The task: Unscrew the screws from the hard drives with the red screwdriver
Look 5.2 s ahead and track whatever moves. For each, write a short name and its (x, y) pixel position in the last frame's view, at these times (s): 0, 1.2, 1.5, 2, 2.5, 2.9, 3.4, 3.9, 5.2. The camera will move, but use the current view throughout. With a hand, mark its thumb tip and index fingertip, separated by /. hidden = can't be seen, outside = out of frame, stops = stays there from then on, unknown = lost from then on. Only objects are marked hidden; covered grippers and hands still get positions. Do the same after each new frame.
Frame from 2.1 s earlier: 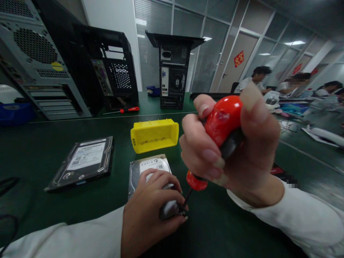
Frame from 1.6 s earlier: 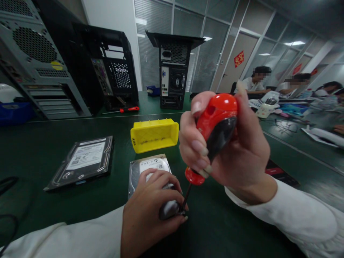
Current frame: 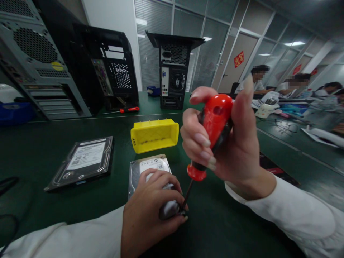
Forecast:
red and black screwdriver: (211, 138) hidden (223, 148) (216, 137) (221, 142) (216, 137) (213, 139) (213, 139) (189, 110)

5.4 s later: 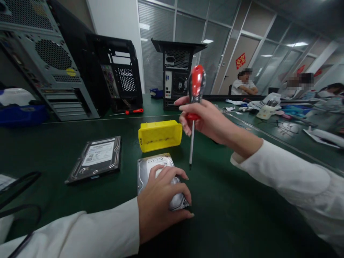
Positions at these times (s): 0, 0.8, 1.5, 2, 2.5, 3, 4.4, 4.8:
red and black screwdriver: (196, 99) (154, 143) (183, 150) (204, 171) (188, 164) (235, 216) (271, 118) (171, 107)
silver hard drive with white label: (160, 181) (159, 185) (157, 190) (156, 214) (152, 197) (173, 222) (182, 210) (182, 210)
left hand: (188, 217)/(189, 201) (157, 229)/(127, 168) (137, 222)/(118, 157) outside/(131, 174) (127, 223)/(125, 163) (144, 217)/(168, 167) (162, 187)/(157, 162) (157, 188)/(160, 176)
right hand: (181, 111)/(177, 108) (154, 154)/(154, 150) (175, 156)/(173, 157) (194, 178)/(188, 176) (178, 172)/(174, 172) (227, 236)/(210, 214) (270, 83)/(244, 112) (168, 87)/(161, 96)

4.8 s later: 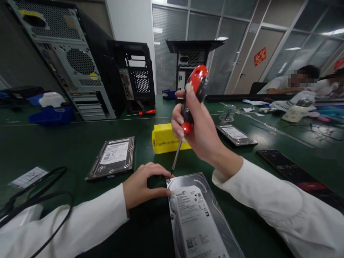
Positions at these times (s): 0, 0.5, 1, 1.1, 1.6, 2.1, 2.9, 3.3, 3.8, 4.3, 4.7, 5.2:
red and black screwdriver: (191, 108) (180, 120) (179, 122) (179, 122) (171, 121) (172, 125) (179, 127) (183, 125) (188, 125) stops
left hand: (171, 193)/(174, 180) (171, 187)/(177, 178) (170, 180)/(174, 178) (169, 180)/(174, 178) (168, 180)/(172, 180) (171, 180)/(168, 180) (171, 180)/(169, 180) (171, 180)/(170, 179) (173, 182)/(171, 178) stops
right hand: (191, 85)/(181, 96) (173, 110)/(170, 113) (172, 112)/(169, 114) (172, 113)/(169, 114) (162, 123)/(162, 119) (178, 107)/(164, 86) (188, 92)/(166, 97) (183, 95)/(180, 99) (206, 80)/(176, 98) (182, 96)/(182, 100) (202, 83)/(174, 96) (190, 89)/(187, 100)

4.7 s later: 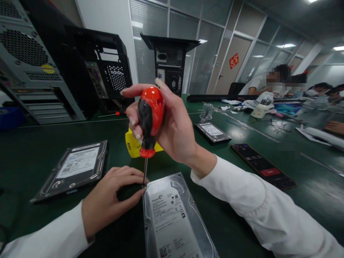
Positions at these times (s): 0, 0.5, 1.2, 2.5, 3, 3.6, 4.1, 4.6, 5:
red and black screwdriver: (149, 127) (154, 127) (150, 129) (142, 128) (148, 127) (149, 128) (167, 111) (210, 113) (206, 119)
left hand: (146, 190)/(149, 185) (146, 190)/(151, 185) (142, 193)/(151, 185) (152, 207)/(156, 183) (152, 208)/(155, 183) (151, 208)/(155, 183) (155, 206)/(159, 178) (181, 181)/(181, 173) (183, 179)/(184, 173)
right hand: (159, 81)/(125, 95) (149, 88)/(148, 100) (143, 89)/(140, 100) (145, 91)/(126, 98) (144, 87)/(137, 103) (136, 96)/(141, 110) (180, 58)/(167, 77) (226, 72)/(213, 93) (214, 82)/(205, 99)

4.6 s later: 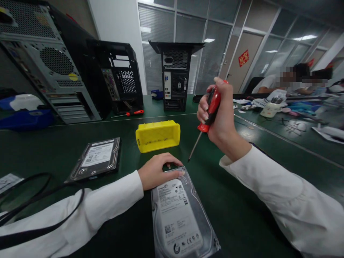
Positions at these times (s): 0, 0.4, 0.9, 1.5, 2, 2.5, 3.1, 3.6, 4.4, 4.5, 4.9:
red and black screwdriver: (209, 111) (206, 116) (201, 118) (192, 121) (198, 119) (199, 122) (199, 119) (196, 119) (197, 120) (197, 120) (199, 118)
right hand: (221, 75)/(211, 93) (211, 84)/(204, 99) (213, 83)/(201, 101) (192, 96)/(192, 99) (213, 83)/(195, 97) (209, 84)/(196, 102) (210, 83)/(195, 95) (199, 89)/(197, 97) (204, 85)/(195, 97) (201, 86)/(199, 98) (216, 80)/(192, 91)

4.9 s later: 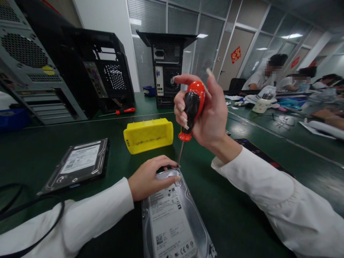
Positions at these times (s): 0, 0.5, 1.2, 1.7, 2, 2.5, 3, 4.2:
red and black screwdriver: (191, 116) (188, 118) (183, 117) (185, 117) (184, 118) (187, 116) (184, 118) (188, 116)
right hand: (209, 71)/(182, 84) (198, 76)/(184, 89) (196, 75)/(171, 89) (195, 74)/(176, 89) (195, 75)/(171, 93) (190, 79)/(181, 91) (193, 75)/(176, 92) (179, 86)/(185, 99)

